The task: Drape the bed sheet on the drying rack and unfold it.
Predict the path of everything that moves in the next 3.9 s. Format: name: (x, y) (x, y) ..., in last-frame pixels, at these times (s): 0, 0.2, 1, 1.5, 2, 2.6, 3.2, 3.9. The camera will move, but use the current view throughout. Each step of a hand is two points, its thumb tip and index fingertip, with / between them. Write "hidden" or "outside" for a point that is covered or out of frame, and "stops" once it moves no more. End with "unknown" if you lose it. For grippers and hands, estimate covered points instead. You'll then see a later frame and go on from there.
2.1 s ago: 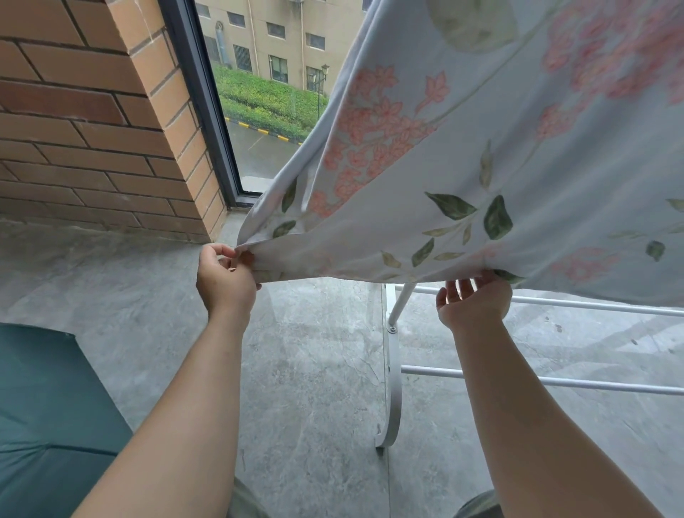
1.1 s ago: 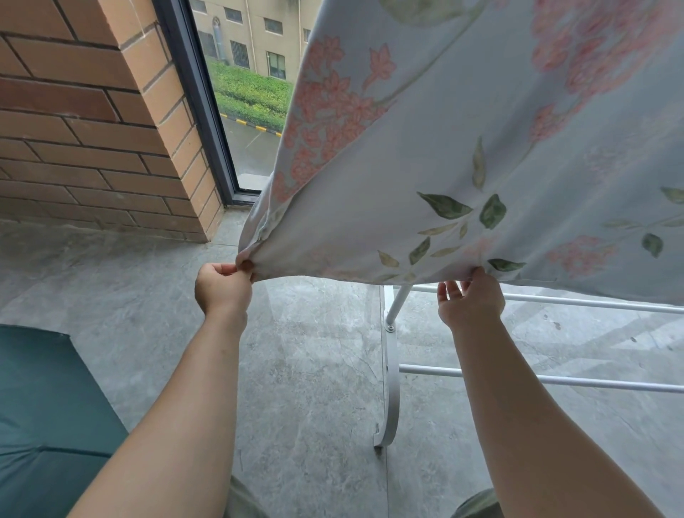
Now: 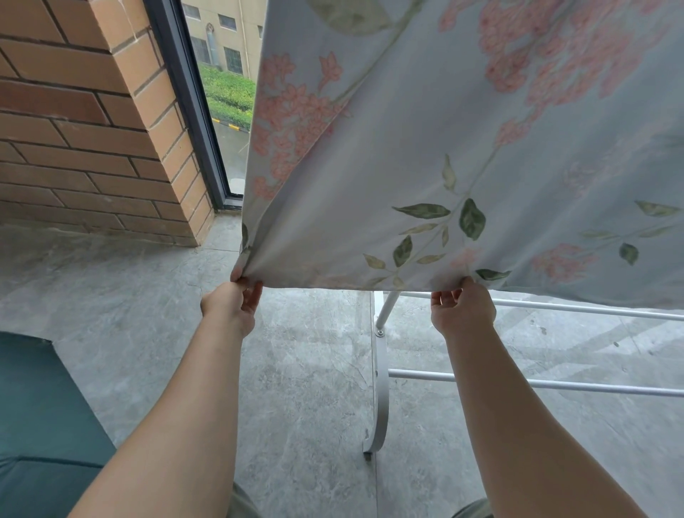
floral bed sheet: (465, 144) (469, 140) (513, 122) outside hidden hidden hidden hidden
left hand: (255, 285)/(243, 275) (254, 282)/(251, 265) (268, 283)/(267, 284) (549, 143)/(556, 155) unknown
right hand: (449, 280)/(455, 275) (453, 282)/(457, 275) (472, 288)/(461, 291) outside unknown

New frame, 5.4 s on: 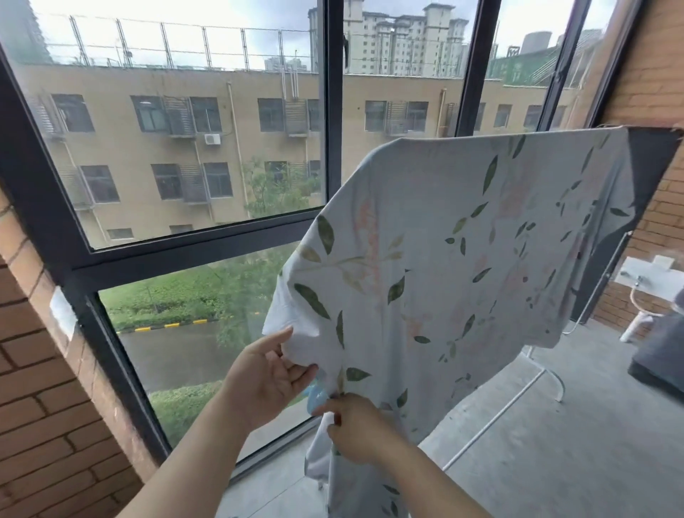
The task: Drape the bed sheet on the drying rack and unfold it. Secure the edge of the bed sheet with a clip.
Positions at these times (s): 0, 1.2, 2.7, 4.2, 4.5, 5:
floral bed sheet: (460, 272) (412, 255) (412, 259) (460, 259) (466, 253) (474, 245)
large light blue plastic clip: hidden hidden (385, 473) (489, 143) (483, 85) (439, 101)
left hand: (299, 335)/(309, 333) (313, 292)/(304, 254) (371, 470)/(371, 432) (414, 148)/(412, 127) (398, 140)/(392, 149) (392, 140)/(382, 158)
right hand: (336, 417)/(313, 405) (326, 312)/(307, 319) (405, 481)/(402, 494) (524, 135)/(518, 142) (511, 75)/(517, 74) (456, 77)/(456, 51)

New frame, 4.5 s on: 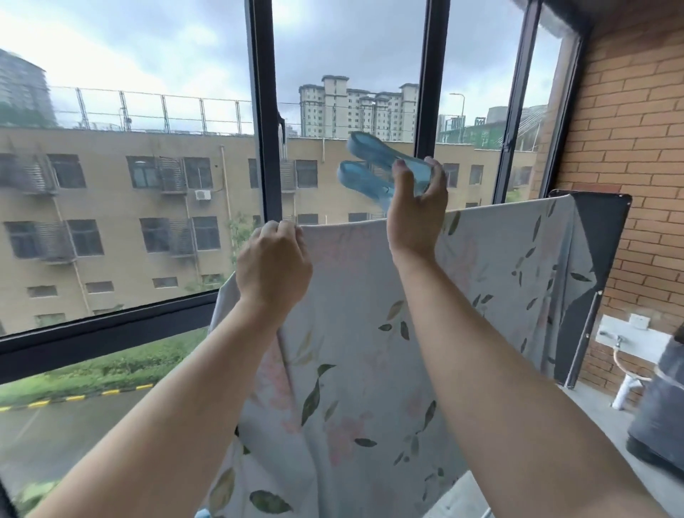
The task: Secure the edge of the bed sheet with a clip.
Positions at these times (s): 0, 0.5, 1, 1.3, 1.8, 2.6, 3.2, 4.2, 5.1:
floral bed sheet: (395, 347) (406, 336) (409, 337) (408, 338) (401, 340) (406, 345) (361, 349) (344, 369) (324, 382)
large light blue plastic clip: (383, 171) (340, 187) (335, 195) (326, 207) (319, 212) (323, 219) stops
left hand: (290, 230)/(290, 237) (284, 230)/(279, 247) (282, 228)/(279, 244) (284, 229)/(279, 241) (281, 228)/(276, 242) (230, 324)/(225, 348) (159, 491)/(156, 496) (62, 489)/(55, 485) (56, 420)/(54, 408)
right hand: (401, 165)/(417, 161) (346, 165)/(351, 137) (332, 136)/(348, 157) (309, 154)/(324, 170) (306, 165)/(324, 185) (272, 317)/(281, 322) (223, 438)/(236, 447) outside outside

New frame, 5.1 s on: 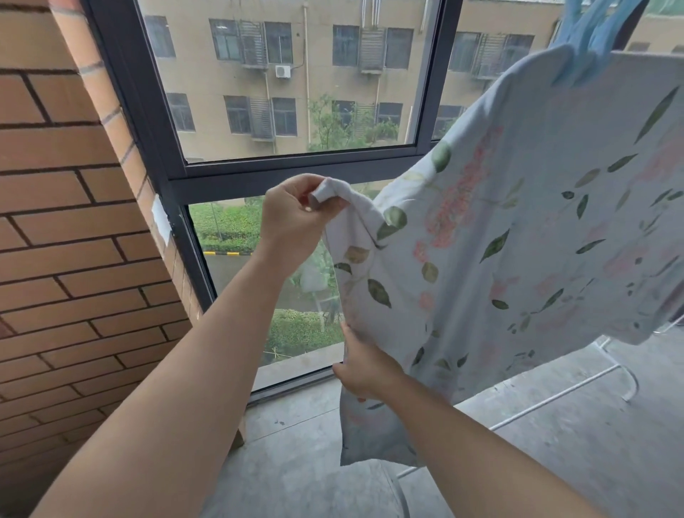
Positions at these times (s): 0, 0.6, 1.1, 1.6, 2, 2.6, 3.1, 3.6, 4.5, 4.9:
floral bed sheet: (508, 235) (509, 231) (510, 228) (516, 226) (523, 223) (531, 220) (501, 221) (492, 227) (542, 228) (550, 254)
large light blue plastic clip: (381, 331) (381, 331) (381, 331) (381, 331) (381, 331) (381, 331) (384, 332) (369, 349) (420, 396) (378, 420)
left hand: (344, 201)/(339, 193) (358, 202)/(336, 237) (370, 210)/(319, 201) (376, 232)/(342, 244) (379, 240)/(356, 259) (394, 257)/(374, 272) (375, 265)/(361, 274) (380, 258)/(365, 268) (400, 229)/(387, 226) (351, 189)/(349, 149)
right hand: (338, 361)/(343, 317) (326, 360)/(323, 314) (369, 336)/(397, 315) (399, 338)/(399, 341) (370, 374)/(373, 381) (403, 339)/(382, 355) (401, 325)/(382, 328) (387, 349)/(359, 357) (426, 361)/(443, 355) (359, 381)/(367, 347)

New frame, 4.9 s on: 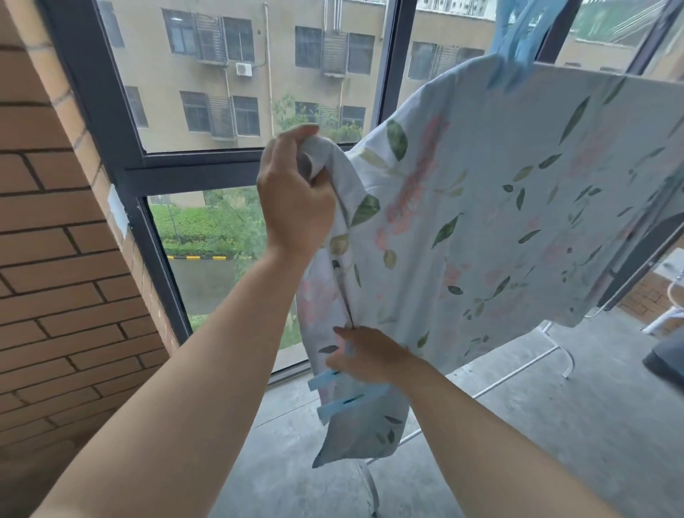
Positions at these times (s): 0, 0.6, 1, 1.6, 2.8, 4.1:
floral bed sheet: (486, 230) (461, 228) (449, 229) (443, 223) (424, 207) (424, 207)
large light blue plastic clip: (344, 392) (330, 337) (330, 259) (330, 206) (660, 242) outside
left hand: (315, 173)/(312, 135) (236, 152)/(222, 144) (194, 76)/(186, 89) (195, 92)/(191, 75) (542, 227)/(565, 220) outside
right hand: (326, 358)/(334, 328) (320, 301)/(330, 290) (325, 226)/(335, 206) (339, 183)/(348, 169) (589, 258)/(599, 275) outside

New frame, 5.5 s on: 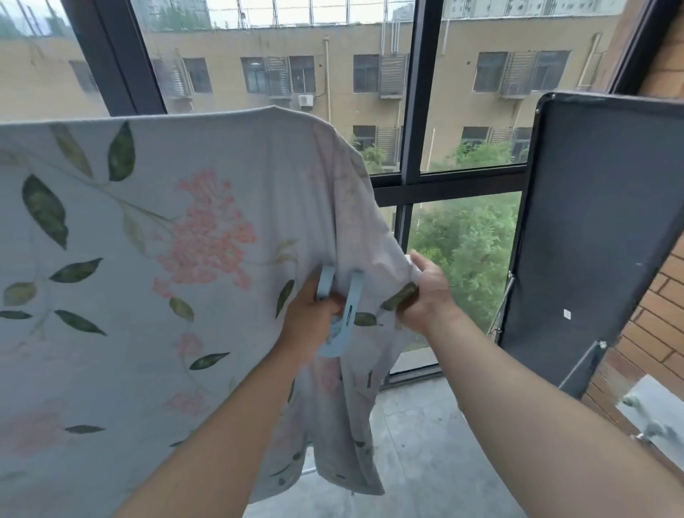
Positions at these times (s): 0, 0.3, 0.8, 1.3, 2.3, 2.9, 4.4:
floral bed sheet: (182, 288) (214, 302) (303, 328) (305, 342) (283, 329) (292, 311) (267, 301)
large light blue plastic clip: (339, 312) (380, 288) (412, 219) (448, 147) (404, 95) (426, 73) (341, 28)
left hand: (336, 306)/(342, 290) (369, 279)/(374, 267) (419, 223)/(394, 193) (456, 193)/(431, 96) (441, 122)/(384, 100) (468, 106)/(425, 113) outside
right hand: (410, 254)/(383, 256) (474, 182)/(456, 182) (536, 122)/(532, 119) (532, 128)/(532, 126) (535, 133)/(531, 129) (534, 136)/(526, 128) (526, 139)/(517, 131)

